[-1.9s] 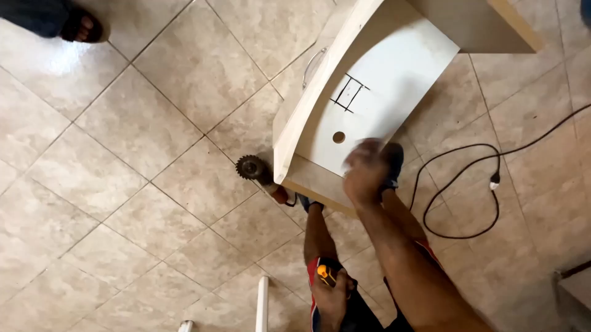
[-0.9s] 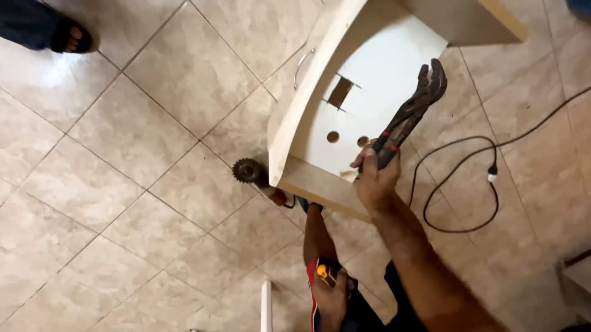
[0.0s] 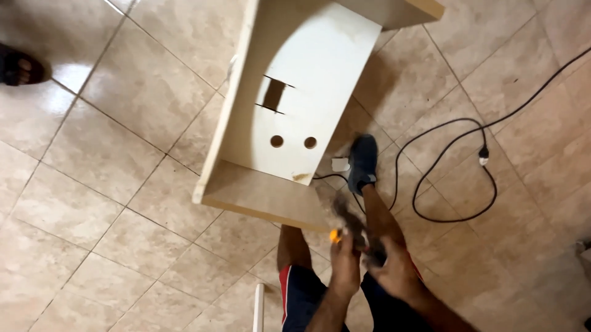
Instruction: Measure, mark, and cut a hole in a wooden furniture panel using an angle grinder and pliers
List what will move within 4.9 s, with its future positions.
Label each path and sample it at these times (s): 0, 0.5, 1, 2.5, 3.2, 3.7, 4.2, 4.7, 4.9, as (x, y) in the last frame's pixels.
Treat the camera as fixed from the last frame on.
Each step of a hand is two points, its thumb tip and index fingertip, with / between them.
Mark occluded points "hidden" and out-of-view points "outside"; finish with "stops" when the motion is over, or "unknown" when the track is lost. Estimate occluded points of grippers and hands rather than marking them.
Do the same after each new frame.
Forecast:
light wooden cabinet with white panels: (300, 101) (300, 101) (298, 94) outside outside outside outside outside outside
large dark pliers: (356, 229) (398, 134) (404, 138) stops
orange and black utility knife: (336, 237) (388, 141) stops
left hand: (347, 227)/(356, 234) (331, 233)/(331, 235) (324, 219)/(325, 220) outside/(242, 0) outside outside outside outside outside
right hand: (364, 259)/(371, 243) (383, 152)/(402, 152) (292, 231)/(284, 205) outside outside (346, 80)/(358, 80) (330, 145)/(352, 136) (314, 205)/(334, 176) (334, 186)/(341, 177)

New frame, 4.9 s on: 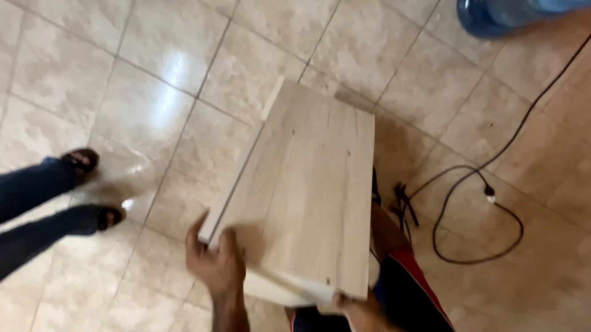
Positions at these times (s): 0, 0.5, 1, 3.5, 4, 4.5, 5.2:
light wooden cabinet with white panels: (300, 194) (308, 174) (318, 161) (331, 151) stops
blue marker pen: hidden hidden hidden outside outside outside (386, 207)
green tape measure with yellow blade: hidden hidden hidden outside outside outside (246, 183)
left hand: (226, 229)/(208, 211) (305, 80)/(280, 80) (339, 52)/(302, 36) outside outside outside (257, 192)/(259, 185)
right hand: (333, 292)/(342, 276) (389, 150)/(376, 146) (413, 139)/(400, 141) unknown

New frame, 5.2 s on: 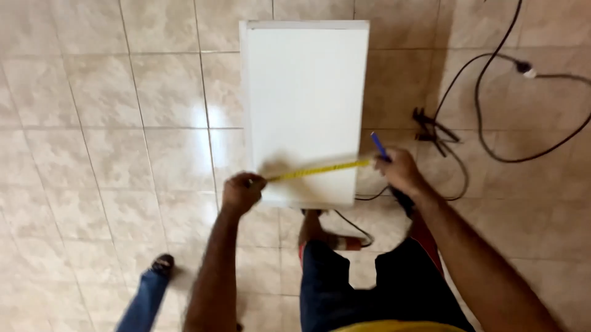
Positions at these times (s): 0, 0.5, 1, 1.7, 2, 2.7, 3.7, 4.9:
blue marker pen: (380, 147) (380, 119) (312, 112) (310, 118) (311, 119) (313, 129) (307, 136) (378, 92)
green tape measure with yellow blade: (251, 184) (245, 124) (242, 127) (241, 128) (241, 133) (242, 137) (242, 140) (302, 194)
left hand: (266, 187)/(266, 181) (251, 123)/(253, 121) (250, 126)/(256, 127) (249, 126)/(255, 127) (249, 132)/(255, 134) (250, 137)/(254, 135) (252, 139)/(254, 137) (296, 174)/(298, 176)
right hand: (372, 164)/(377, 169) (365, 130)/(373, 131) (294, 112)/(289, 117) (293, 121)/(287, 122) (293, 121)/(285, 121) (294, 129)/(290, 129) (289, 126)/(284, 126) (367, 95)/(364, 96)

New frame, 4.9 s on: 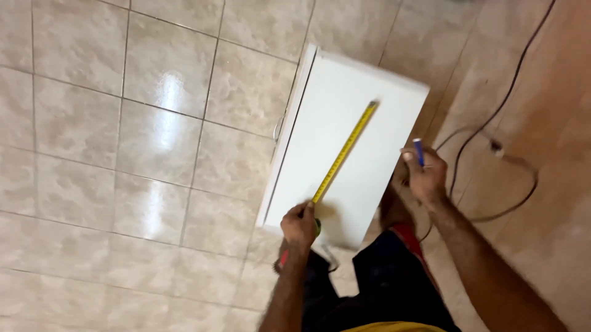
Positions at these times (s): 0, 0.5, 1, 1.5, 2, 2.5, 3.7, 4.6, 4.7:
blue marker pen: (419, 154) (365, 48) (370, 32) (364, 33) (364, 33) (360, 28) (333, 127) stops
green tape measure with yellow blade: (311, 224) (331, 192) (300, 238) (300, 237) (297, 243) (294, 242) stops
left hand: (310, 203)/(309, 203) (332, 181)/(329, 182) (300, 233)/(301, 232) (302, 229)/(301, 226) stops
right hand: (407, 152)/(404, 152) (366, 66)/(369, 59) (366, 53)/(368, 45) (364, 48)/(370, 44) (362, 49)/(365, 46) (360, 44)/(361, 40) (326, 145)/(325, 148) stops

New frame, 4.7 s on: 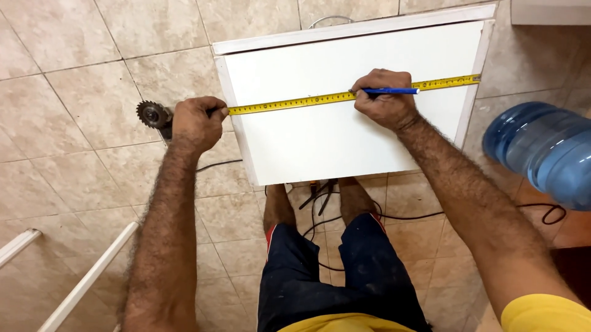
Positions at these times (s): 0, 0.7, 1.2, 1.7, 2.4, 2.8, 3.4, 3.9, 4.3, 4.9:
blue marker pen: (386, 91) (385, 93) (384, 100) (385, 101) (381, 110) (385, 110) (376, 119) (390, 116) (372, 117) (389, 116)
green tape measure with yellow blade: (212, 113) (211, 114) (216, 122) (264, 170) stops
left hand: (223, 110)/(226, 108) (222, 110)/(225, 109) (227, 120)/(230, 118) (272, 165)/(274, 162) (275, 165)/(274, 164) stops
right hand: (359, 90)/(354, 91) (359, 89)/(355, 91) (359, 91)/(355, 92) (354, 90)/(352, 91) (349, 95)/(348, 97) (358, 91)/(354, 92) (351, 99)/(348, 100) (358, 96)/(354, 98) (347, 96)/(346, 100) (355, 95)/(353, 99)

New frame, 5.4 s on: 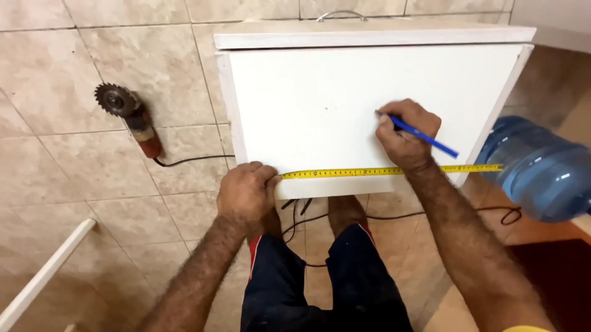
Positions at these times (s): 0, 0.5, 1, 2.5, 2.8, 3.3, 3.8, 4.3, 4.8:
blue marker pen: (419, 135) (402, 138) (402, 130) (400, 139) (417, 134) (391, 141) (400, 138) (387, 143) (395, 138)
right hand: (384, 114)/(384, 114) (373, 112)/(370, 116) (370, 113)/(368, 115) (367, 115)/(366, 119) (389, 112)/(393, 111) (364, 121)/(372, 124) (386, 112)/(387, 119) (364, 122)/(371, 125) (379, 113)/(382, 118)

